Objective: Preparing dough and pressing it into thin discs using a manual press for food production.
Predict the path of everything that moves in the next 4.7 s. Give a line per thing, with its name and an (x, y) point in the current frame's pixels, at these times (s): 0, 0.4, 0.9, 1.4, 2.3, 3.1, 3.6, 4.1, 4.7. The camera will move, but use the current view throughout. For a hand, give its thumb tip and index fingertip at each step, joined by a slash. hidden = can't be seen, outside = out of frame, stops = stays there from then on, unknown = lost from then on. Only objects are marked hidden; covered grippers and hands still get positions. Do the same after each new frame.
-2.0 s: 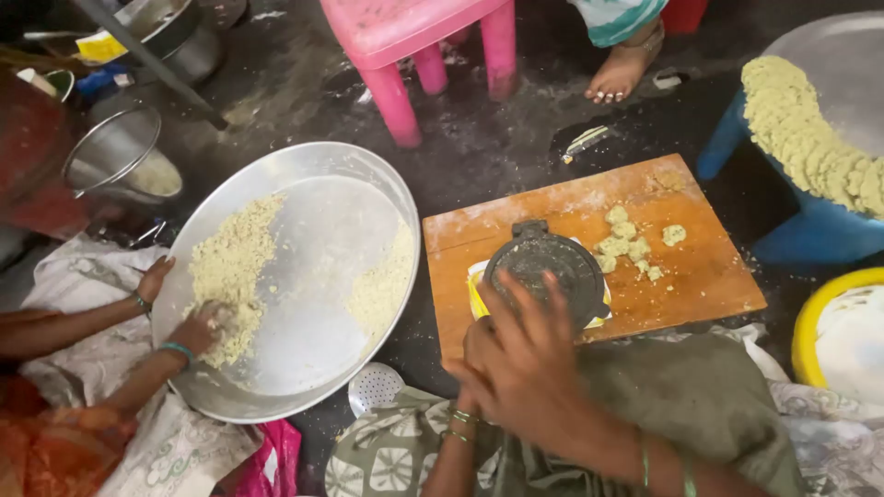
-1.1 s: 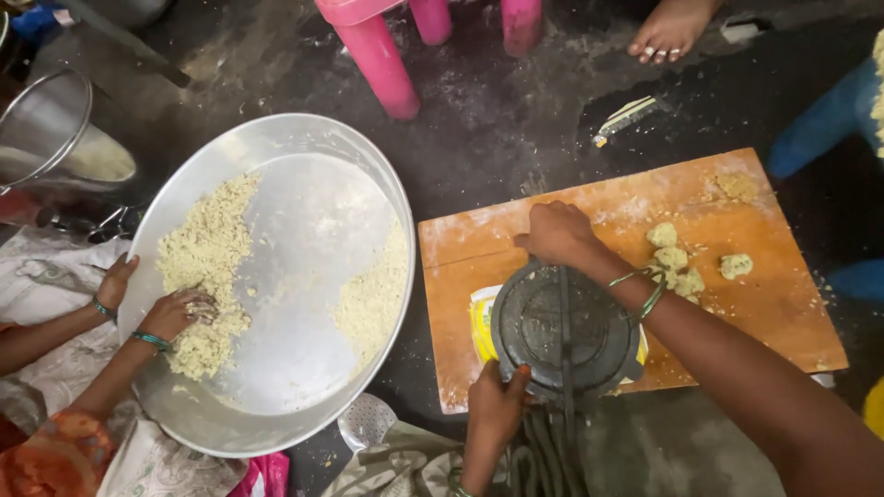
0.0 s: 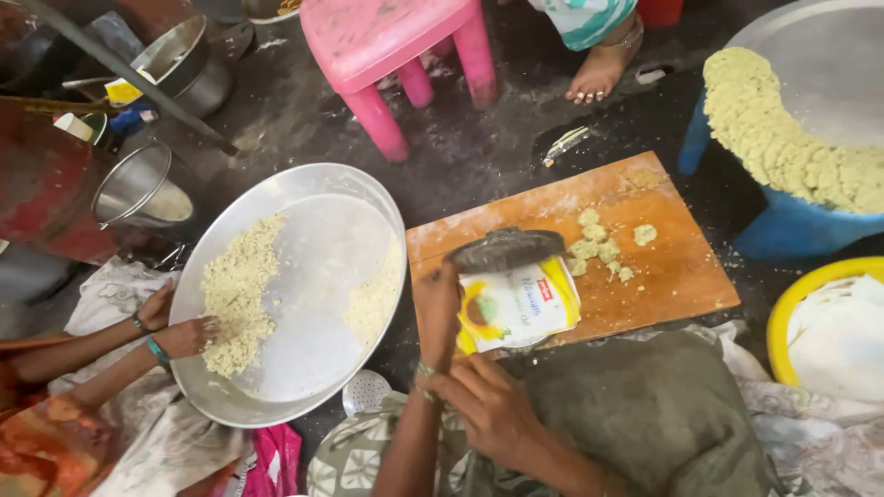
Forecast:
round metal dough press: (506, 254) (509, 213) (521, 222) stops
yellow printed plastic sheet: (517, 304) (517, 304) (517, 304) (514, 298) (366, 290) (532, 274) (459, 283) (434, 299) (471, 304)
white liner sheet: hidden hidden hidden hidden (514, 289) (529, 296) (511, 297) (497, 299) (565, 288)
pale yellow dough piece: hidden hidden hidden hidden (515, 295) (554, 292) (788, 236) outside hidden
left hand: (453, 261)/(462, 281) (427, 166)/(431, 191) (488, 230)/(500, 265) (527, 278)/(536, 296) (400, 311)/(398, 295) (535, 294)/(531, 293) (445, 307)/(436, 305) (416, 313)/(417, 302) (439, 309)/(453, 303)
right hand: (453, 399)/(431, 374) (548, 318)/(573, 295) (546, 318)/(568, 296) (553, 317)/(571, 297) (544, 325)/(541, 318) (538, 302)/(535, 281) (802, 223)/(813, 203) outside (675, 198)/(659, 183)

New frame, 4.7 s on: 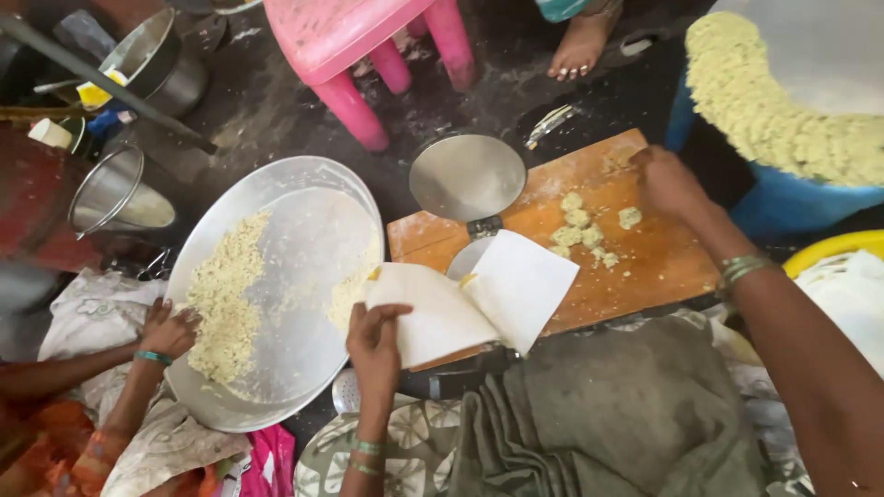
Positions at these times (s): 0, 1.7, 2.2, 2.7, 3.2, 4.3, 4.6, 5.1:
white liner sheet: (522, 287) (500, 290) stops
golden fried snack piece: hidden hidden hidden outside (553, 454) hidden hidden hidden
left hand: (393, 317)/(407, 309) (466, 321)/(464, 302) (468, 319)/(464, 300) (466, 317)/(462, 296) (473, 318)/(457, 296) (466, 317)/(456, 295) stops

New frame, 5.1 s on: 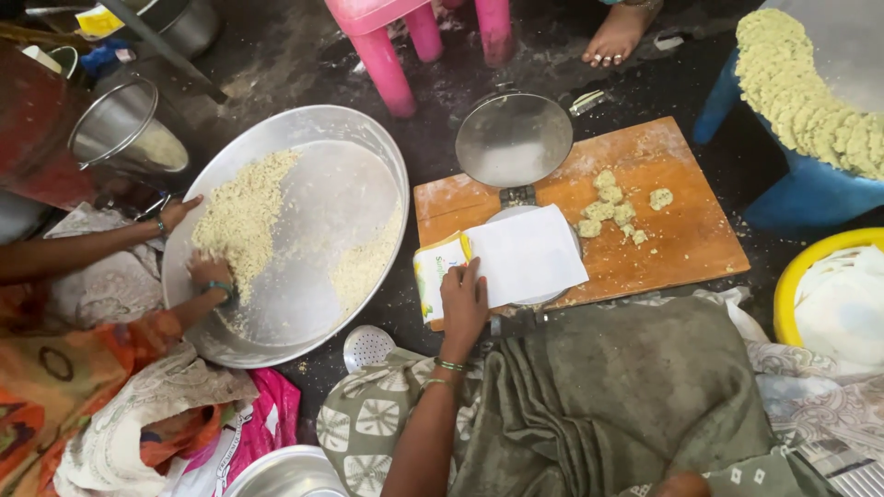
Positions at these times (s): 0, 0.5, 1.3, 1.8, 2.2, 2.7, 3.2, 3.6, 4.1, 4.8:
pale yellow dough piece: hidden (635, 199) (657, 195) (674, 215) (686, 229) (657, 239) (667, 232) (664, 231) (660, 230) (681, 234)

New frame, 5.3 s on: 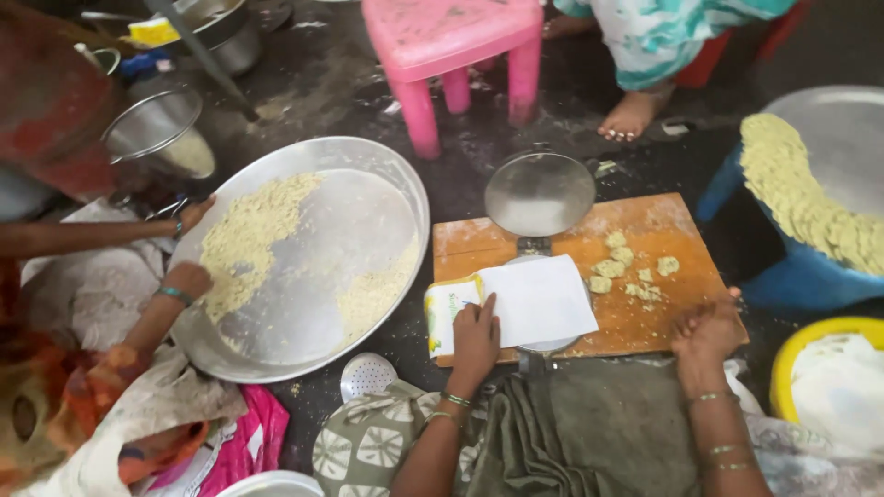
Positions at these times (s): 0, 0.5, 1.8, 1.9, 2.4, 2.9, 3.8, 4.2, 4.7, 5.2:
round metal dough press: (535, 233) (535, 233) (535, 233) (535, 233) (535, 233) (535, 233) (540, 236) (551, 296) (541, 317) (546, 324)
yellow printed plastic sheet: (450, 311) (452, 313) (453, 317) (454, 316) (451, 309) (521, 309) (537, 307) (483, 299) stops
pale yellow dough piece: (674, 312) (661, 322) (569, 300) hidden hidden hidden hidden hidden hidden hidden
left hand: (495, 320)/(491, 295) (501, 320)/(490, 294) (508, 327)/(490, 298) (508, 326)/(490, 298) (483, 321)/(483, 294) (537, 312)/(530, 278) (560, 346)/(551, 300) (506, 312)/(516, 329) (511, 343)/(504, 349) (515, 352)/(491, 349)
right hand: (733, 289)/(705, 314) (670, 307)/(654, 314) (555, 304)/(559, 303) (544, 308)/(541, 299) (505, 334)/(519, 281) (563, 304)/(574, 280) (546, 212)/(562, 179) (570, 336)/(559, 320) (496, 258)/(514, 252) (509, 257)/(531, 256)

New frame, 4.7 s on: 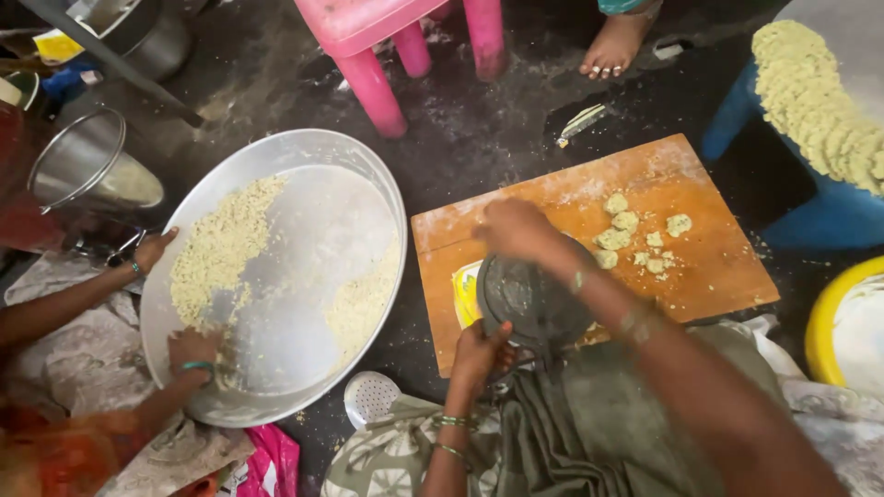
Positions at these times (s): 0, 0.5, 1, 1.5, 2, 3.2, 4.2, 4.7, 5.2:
round metal dough press: (536, 293) (542, 298) (539, 299) (537, 289) (536, 278) (517, 197) stops
yellow printed plastic sheet: (467, 294) (467, 294) (467, 294) (467, 294) (467, 294) (522, 280) (482, 286) (443, 288) (371, 282)
white liner sheet: hidden hidden hidden hidden hidden hidden (552, 278) (528, 275) (519, 277)
left hand: (507, 323)/(501, 327) (511, 332)/(488, 329) (510, 331)/(492, 337) (509, 322)/(499, 325) (484, 292)/(484, 307) (524, 256)/(535, 288) (524, 288)/(519, 287) (425, 309)/(417, 281) (449, 297)/(389, 300)
right hand: (476, 238)/(496, 227) (493, 229)/(518, 224) (493, 222)/(511, 216) (496, 207)/(510, 204) (489, 353)/(481, 344) (561, 299)/(579, 284) (536, 323)/(537, 318) (549, 308)/(547, 303) (544, 310)/(542, 306)

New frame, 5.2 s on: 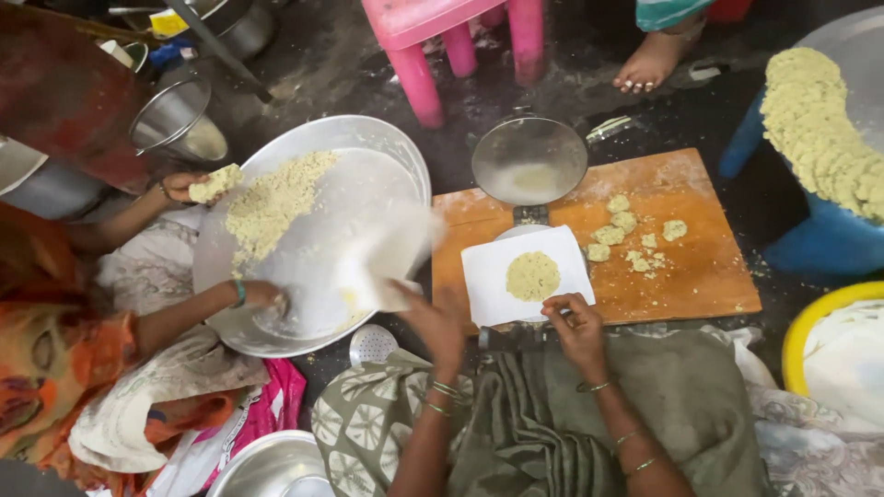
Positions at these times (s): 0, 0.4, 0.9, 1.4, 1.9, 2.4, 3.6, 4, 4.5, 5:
yellow printed plastic sheet: (387, 258) (427, 270) (458, 260) (489, 214) (427, 226) (461, 266) (463, 269) (460, 262) (367, 295) (262, 327)
white liner sheet: (528, 275) (530, 272) (539, 271) (545, 256) (534, 246) (549, 279) (539, 274) stops
pale yellow dough piece: (533, 276) (533, 276) (540, 273) (569, 264) (762, 255) outside outside outside stops
left hand: (457, 284)/(403, 279) (499, 294)/(462, 288) (485, 288)/(476, 293) (537, 252)/(533, 253) (472, 257)/(467, 254) (515, 295)/(492, 266) (511, 304)/(500, 275) (512, 291)/(486, 262) (402, 301)/(404, 283) (288, 315)/(280, 293)
right hand: (547, 309)/(547, 305) (546, 307)/(546, 305) (550, 305)/(549, 300) (571, 271)/(552, 253) (755, 249)/(741, 234) outside outside outside/(879, 283) (775, 428)/(778, 426) (636, 370)/(645, 358)

